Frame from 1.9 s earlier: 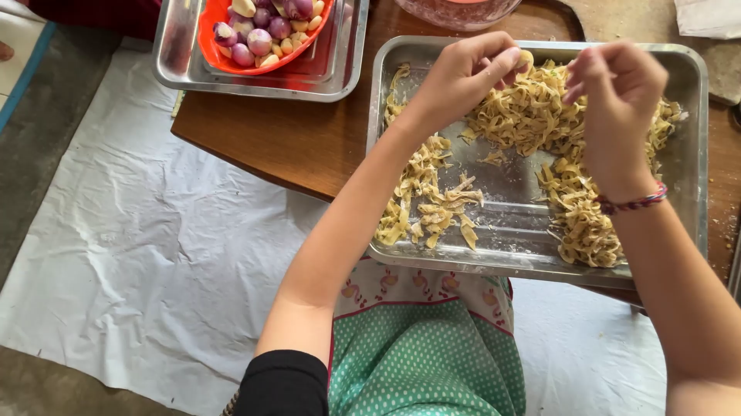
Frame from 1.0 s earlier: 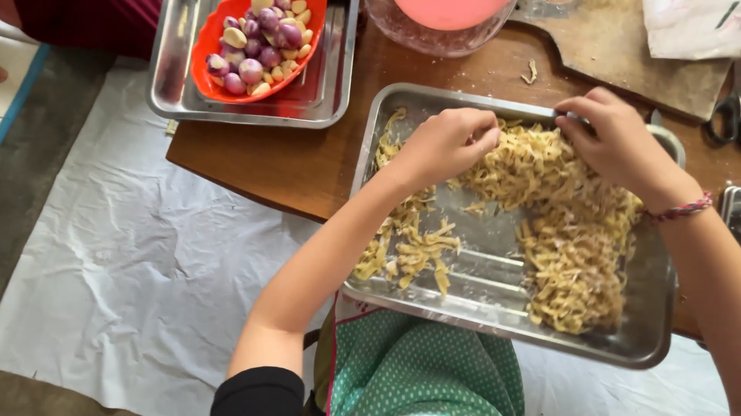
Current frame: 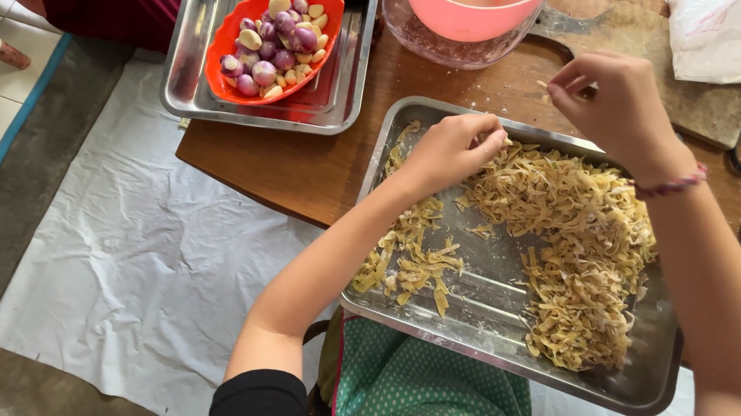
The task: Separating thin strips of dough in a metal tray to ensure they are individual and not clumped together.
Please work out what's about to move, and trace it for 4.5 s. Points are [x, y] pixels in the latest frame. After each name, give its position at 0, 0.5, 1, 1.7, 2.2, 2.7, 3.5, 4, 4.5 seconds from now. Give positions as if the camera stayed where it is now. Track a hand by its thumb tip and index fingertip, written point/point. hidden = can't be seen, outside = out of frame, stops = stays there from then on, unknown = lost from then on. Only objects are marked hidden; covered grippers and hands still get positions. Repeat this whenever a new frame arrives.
metal tray of dough strips: [519, 250] [519, 250] [519, 250] [528, 229] [525, 206] stops
small curled dough strip: [546, 91] [571, 180] hidden hidden hidden hidden hidden hidden hidden
folded dough strip: [506, 141] [487, 127] [487, 128] [484, 120] [480, 98] [510, 125] [515, 134] [514, 134] [529, 121]
left hand: [504, 136]/[497, 153] [487, 116]/[484, 136] [484, 120]/[487, 135] [482, 113]/[483, 127] [481, 93]/[478, 106] [513, 137]/[504, 136] [521, 133]/[520, 137] [504, 115]/[512, 115] [509, 135]/[530, 109]
right hand: [549, 90]/[552, 91] [536, 188]/[533, 183] [490, 343]/[521, 323] [504, 347]/[516, 336] [509, 327]/[528, 312] [514, 157]/[517, 126] [515, 140]/[521, 137] [527, 136]/[529, 141] [547, 120]/[532, 118]

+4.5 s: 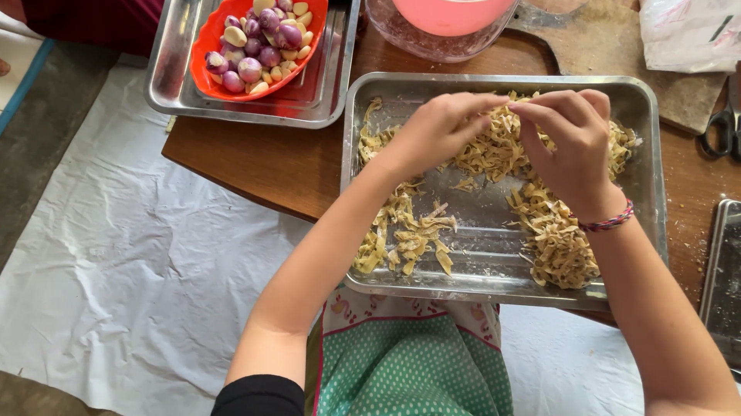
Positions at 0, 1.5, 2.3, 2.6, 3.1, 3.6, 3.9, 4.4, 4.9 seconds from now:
folded dough strip: [507, 109] [483, 100] hidden hidden hidden hidden hidden hidden hidden
floury dough strip: hidden hidden hidden [439, 218] [499, 122] [500, 122] [495, 110] [495, 126] [498, 118]
left hand: [489, 123]/[508, 97] [488, 100]/[478, 113] [474, 110]/[489, 87] [472, 111]/[485, 94] [496, 120]/[500, 132] [497, 126]/[504, 121] [497, 126]/[506, 112] [495, 136]/[502, 103] [479, 104]/[489, 95]
right hand: [524, 108]/[510, 105] [546, 88]/[532, 90] [439, 213]/[427, 201] [434, 214]/[442, 212] [502, 130]/[498, 125] [500, 125]/[510, 114] [492, 134]/[500, 105] [491, 132]/[506, 99] [527, 118]/[526, 96]

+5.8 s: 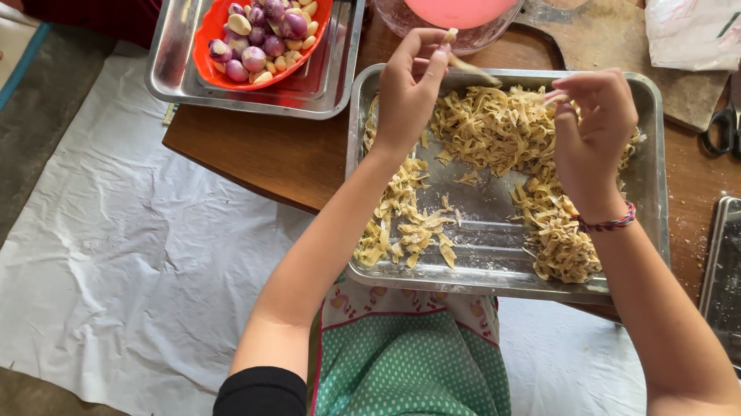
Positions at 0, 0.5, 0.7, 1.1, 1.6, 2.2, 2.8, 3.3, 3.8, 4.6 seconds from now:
floury dough strip: [470, 67] [468, 49] [475, 71] hidden hidden hidden hidden hidden hidden hidden
long dough strip: hidden hidden hidden hidden hidden hidden [502, 117] [493, 117] [501, 115] [520, 120]
left hand: [448, 52]/[455, 46] [464, 62]/[468, 51] [468, 71]/[479, 59] [447, 128]/[431, 127] [479, 116]/[491, 77] [417, 119]/[435, 112] [505, 119]/[504, 62] [484, 103]/[487, 82] [480, 109]/[485, 96] [514, 126]/[513, 129]
right hand: [570, 100]/[559, 88] [555, 91]/[552, 93] [560, 93]/[547, 86] [551, 95]/[539, 90] [543, 103]/[529, 98] [534, 107]/[520, 104] [484, 133]/[509, 114] [515, 113]/[513, 119] [531, 109]/[524, 108] [504, 118]/[540, 79]

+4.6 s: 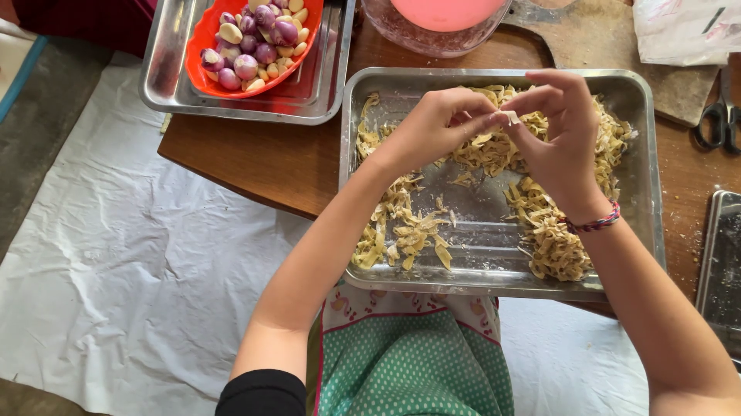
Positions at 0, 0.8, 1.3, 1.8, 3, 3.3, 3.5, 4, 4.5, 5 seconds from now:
long dough strip: [509, 118] [484, 95] [477, 84] [501, 84] hidden hidden hidden hidden hidden hidden
left hand: [503, 124]/[503, 127] [459, 69]/[463, 77] [410, 43]/[420, 50] [463, 77]/[468, 79] [491, 124]/[486, 119] [485, 104]/[475, 106] [480, 100]/[473, 100] [488, 120]/[484, 104] [495, 133]/[497, 82] [476, 110]/[481, 78]
right hand: [494, 116]/[528, 77] [532, 107]/[543, 77] [553, 104]/[570, 78] [546, 90]/[557, 81] [491, 123]/[490, 120] [498, 118]/[498, 124] [509, 117]/[503, 121] [500, 116]/[495, 101] [492, 123]/[484, 103] [513, 135]/[507, 134]

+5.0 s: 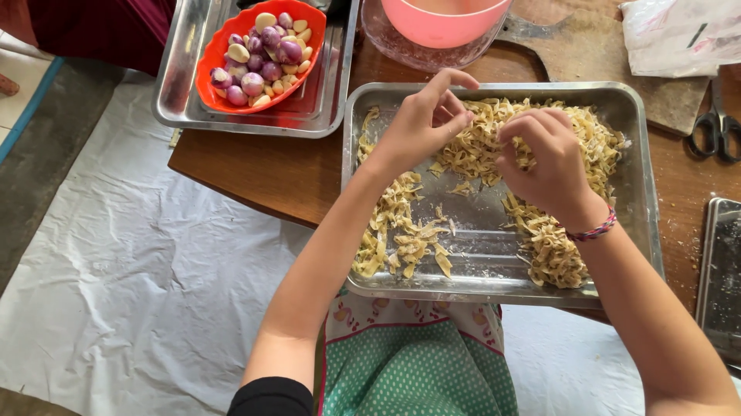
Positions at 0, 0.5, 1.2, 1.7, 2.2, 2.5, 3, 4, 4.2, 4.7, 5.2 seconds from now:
small clump of dough strips: hidden hidden hidden [436, 171] [466, 159] [489, 145] [499, 137] [491, 138] [493, 128] [495, 128] [503, 136]
left hand: [473, 122]/[476, 93] [439, 177]/[431, 149] [415, 183]/[410, 165] [426, 179]/[420, 178] [473, 174]/[473, 175] [487, 165]/[481, 159] [498, 148]/[499, 142] [497, 132]/[497, 111] [501, 148]/[506, 122] [495, 137]/[500, 126] [491, 124]/[485, 119]
right hand: [509, 146]/[503, 145] [510, 124]/[494, 119] [504, 131]/[490, 127] [503, 134]/[488, 131] [489, 139]/[483, 140] [501, 154]/[485, 130] [494, 138]/[501, 131] [488, 139]/[491, 137] [506, 128]/[500, 126] [486, 143]/[499, 112] [482, 145]/[500, 147]

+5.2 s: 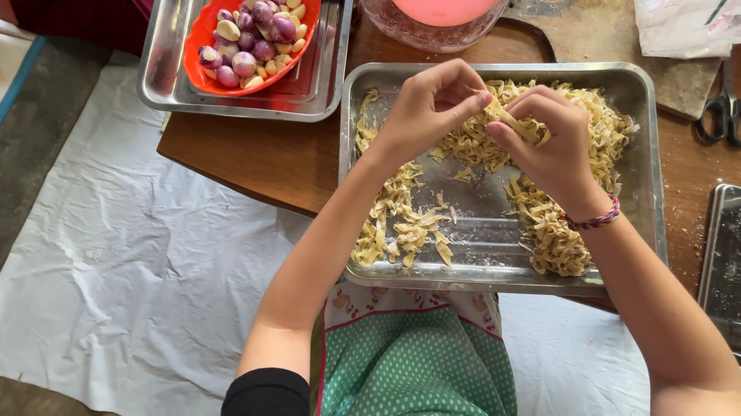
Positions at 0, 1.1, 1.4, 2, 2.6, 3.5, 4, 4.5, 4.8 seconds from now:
small clump of dough strips: [505, 117] [497, 112] [496, 94] hidden hidden hidden hidden hidden hidden
thin pale dough strip: hidden hidden hidden hidden hidden [479, 123] [461, 123] [480, 115] hidden
left hand: [493, 103]/[486, 99] [495, 116]/[493, 72] [474, 88]/[473, 60] [454, 97]/[454, 58] [392, 130]/[405, 130] [469, 129]/[481, 122] [457, 90]/[466, 84] [443, 69]/[447, 66] [440, 67]/[446, 62]
right hand: [483, 126]/[501, 128] [501, 109]/[504, 105] [530, 97]/[528, 102] [548, 97]/[531, 105] [512, 108]/[506, 118] [492, 114]/[490, 114] [464, 151]/[470, 153] [520, 124]/[513, 130] [516, 107]/[517, 114]

